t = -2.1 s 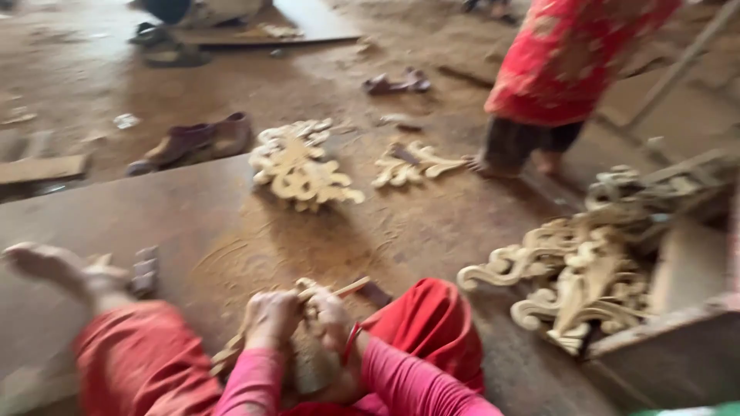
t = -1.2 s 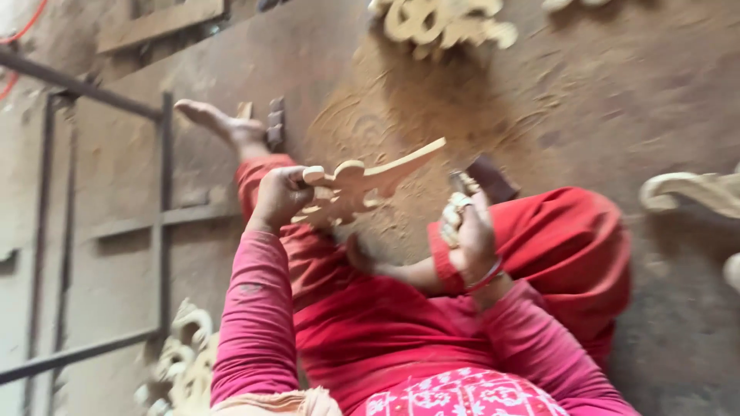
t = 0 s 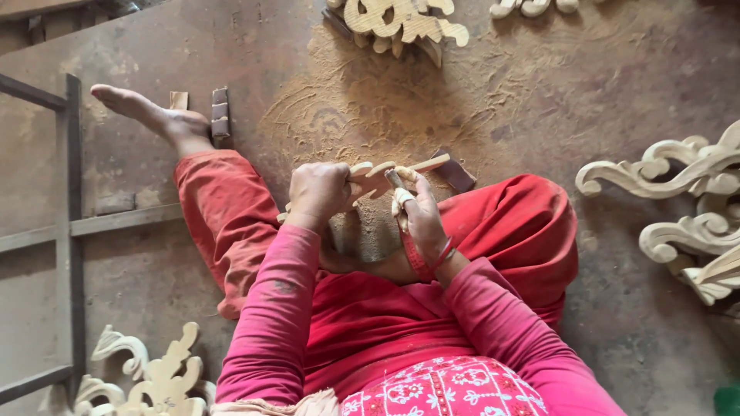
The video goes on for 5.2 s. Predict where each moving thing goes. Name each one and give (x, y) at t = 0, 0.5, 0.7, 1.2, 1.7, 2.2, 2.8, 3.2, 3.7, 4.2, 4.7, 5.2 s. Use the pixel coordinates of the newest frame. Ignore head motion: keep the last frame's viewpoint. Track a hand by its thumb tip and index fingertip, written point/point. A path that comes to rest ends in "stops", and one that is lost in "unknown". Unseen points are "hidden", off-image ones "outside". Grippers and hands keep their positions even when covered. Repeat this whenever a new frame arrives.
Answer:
flat carved wooden ornament: (361, 181) (364, 173) (367, 172) (367, 166) (364, 163) (366, 167) (369, 166) (374, 165) (372, 160) (379, 157) (375, 160) (365, 182)
small narrow sandpaper roll: (393, 179) (392, 171) (392, 168) (391, 160) hidden hidden (381, 147) hidden hidden hidden hidden hidden
left hand: (355, 182)/(343, 181) (364, 176)/(358, 179) (370, 172)/(357, 176) (370, 168)/(355, 167) (374, 157)/(356, 160) (375, 155)/(365, 160) (372, 159)/(362, 163) (379, 160)/(367, 165) (374, 165)/(364, 165) (383, 168)/(367, 162) (385, 164)/(366, 162) (353, 180)/(339, 182)
right hand: (398, 187)/(395, 166) (371, 168)/(362, 148) (373, 177)/(366, 154) (388, 163)/(378, 141) (381, 151)/(370, 152) (379, 139)/(373, 153) (375, 149)/(365, 135) (387, 145)/(369, 137) (386, 144)/(376, 152) (386, 146)/(374, 142) (385, 156)/(371, 161) (403, 158)/(404, 137)

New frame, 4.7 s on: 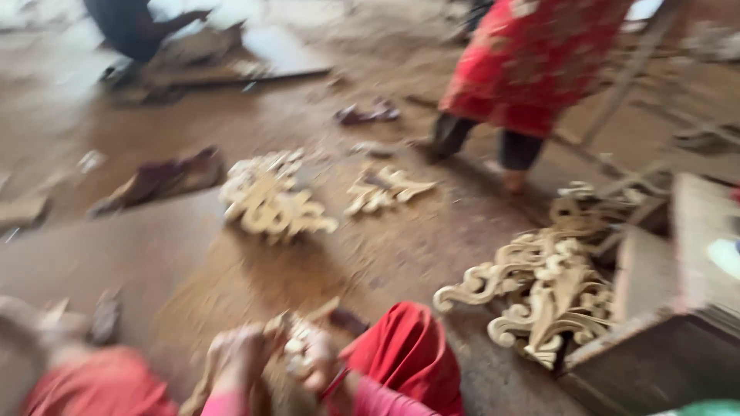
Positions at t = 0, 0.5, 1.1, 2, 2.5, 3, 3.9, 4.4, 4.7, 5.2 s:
flat carved wooden ornament: (275, 332) (268, 356) (231, 376) (258, 365) (266, 358) (266, 354) (258, 357) (259, 360) (262, 356) (267, 355)
left hand: (284, 336)/(265, 339) (254, 359)/(240, 365) (182, 383)/(192, 370) (246, 367)/(239, 372) (260, 360)/(253, 366) (258, 357)/(254, 365) (244, 364)/(234, 355) (266, 360)/(252, 362) (272, 355)/(257, 355) (268, 354)/(261, 352)
right hand: (286, 324)/(273, 330) (301, 324)/(299, 306) (273, 362)/(264, 346) (270, 363)/(257, 348) (282, 347)/(268, 345) (281, 347)/(269, 340) (297, 350)/(287, 331) (274, 358)/(266, 333) (272, 351)/(261, 331) (275, 346)/(266, 324)

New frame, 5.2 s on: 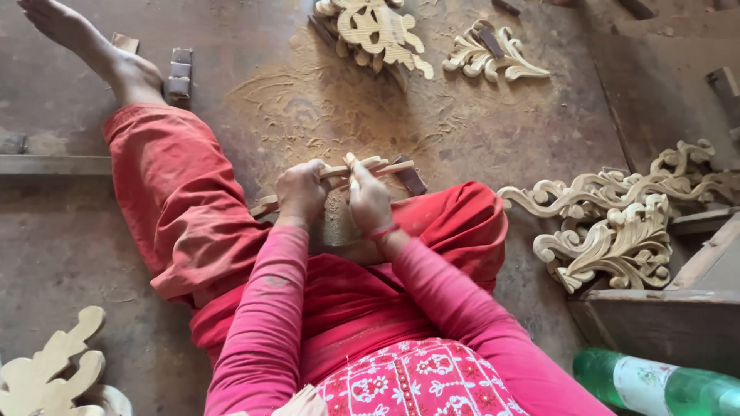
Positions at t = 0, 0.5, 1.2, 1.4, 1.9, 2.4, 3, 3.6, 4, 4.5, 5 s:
left hand: (335, 175)/(329, 170) (345, 168)/(339, 169) (353, 169)/(340, 166) (354, 173)/(339, 169) (320, 188)/(318, 180) (326, 193)/(319, 183) (333, 188)/(326, 184) (339, 182)/(332, 178) (344, 179)/(335, 172) (350, 180)/(336, 173) (356, 180)/(340, 172)
right hand: (352, 170)/(348, 146) (379, 195)/(380, 170) (393, 163)/(385, 147) (367, 181)/(359, 160) (363, 185)/(348, 176) (368, 183)/(352, 180) (371, 186)/(357, 179) (393, 175)/(389, 161) (395, 167)/(392, 147) (392, 169)/(384, 151) (380, 177)/(372, 169)

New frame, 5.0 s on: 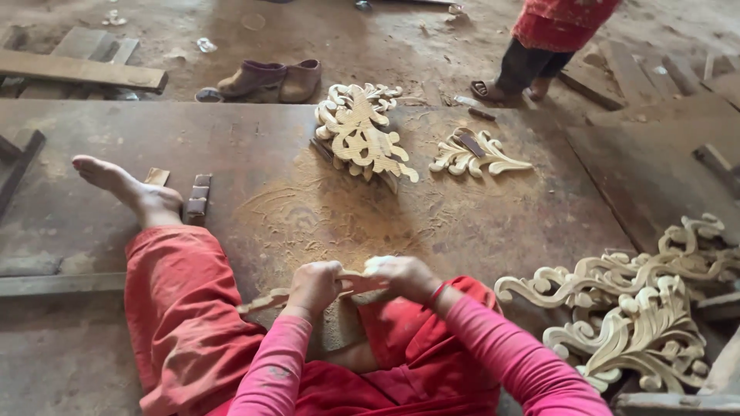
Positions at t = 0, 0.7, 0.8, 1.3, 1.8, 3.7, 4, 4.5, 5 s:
left hand: (354, 283)/(338, 276) (349, 282)/(334, 277) (351, 284)/(333, 274) (341, 279)/(331, 275) (340, 289)/(333, 280) (348, 280)/(336, 280) (344, 288)/(334, 283) (338, 285)/(336, 279) (347, 286)/(336, 281)
right hand: (375, 279)/(366, 272) (381, 281)/(371, 270) (379, 280)/(373, 269) (374, 280)/(366, 278) (372, 283)/(359, 279) (395, 270)/(388, 263) (393, 281)/(387, 264) (396, 281)/(395, 262) (391, 286)/(390, 272)

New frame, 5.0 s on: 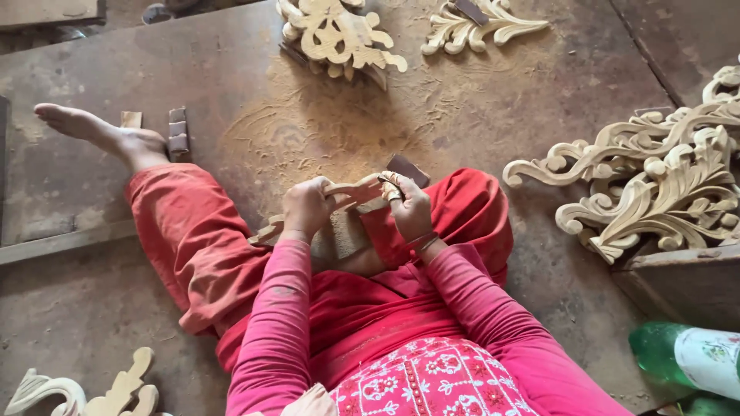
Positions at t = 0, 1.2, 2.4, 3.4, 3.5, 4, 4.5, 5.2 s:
flat carved wooden ornament: (341, 195) (332, 201) (323, 201) (335, 196) (339, 196) (346, 196) (341, 199) (357, 191)
small narrow sandpaper roll: (385, 181) hidden (434, 159) stops
wide folded brown sandpaper: (408, 171) (408, 171) (340, 179) hidden hidden hidden hidden (384, 146)
left hand: (343, 191)/(331, 188) (314, 206)/(313, 195) (325, 201)/(314, 194) (337, 197)/(334, 199) (338, 196)/(334, 199) (340, 197)/(336, 200) (338, 196)/(335, 199) (342, 189)/(346, 188)
right hand: (385, 183)/(383, 169) (409, 139)/(408, 130) (327, 168)/(331, 165) (332, 179)/(340, 174) (334, 169)/(342, 172) (347, 163)/(356, 167) (340, 171)/(348, 168) (369, 165)/(376, 157)

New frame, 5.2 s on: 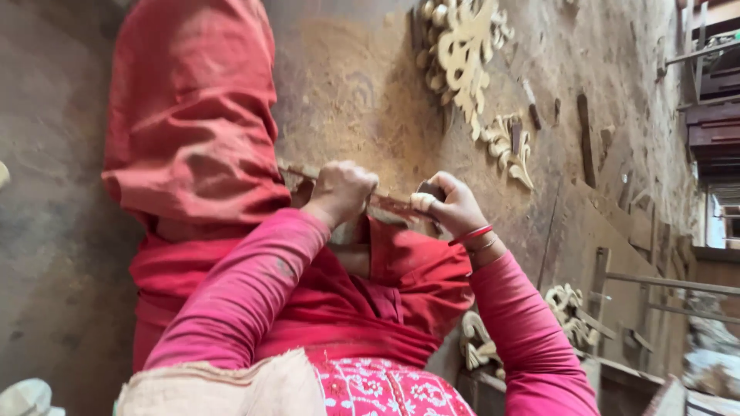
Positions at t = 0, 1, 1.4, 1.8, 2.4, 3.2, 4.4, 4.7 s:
flat carved wooden ornament: (379, 201) (391, 207) (392, 208) (389, 209) (398, 182) (436, 198) (461, 218) (460, 221)
wide folded brown sandpaper: (431, 191) (427, 194) (430, 195) (427, 201) (434, 176) (500, 199) (504, 209) (501, 210)
left hand: (366, 186)/(369, 188) (382, 187)/(380, 192) (384, 196)/(375, 200) (380, 195)/(377, 200) (394, 182)/(390, 173) (419, 191)/(415, 192) (450, 214)/(440, 214) (447, 217)/(441, 219)
right hand: (415, 197)/(423, 195) (416, 201)/(429, 192) (407, 206)/(419, 202) (403, 207)/(416, 204) (419, 163)/(434, 170) (495, 177)/(493, 186) (493, 197)/(490, 201) (493, 200)/(491, 203)

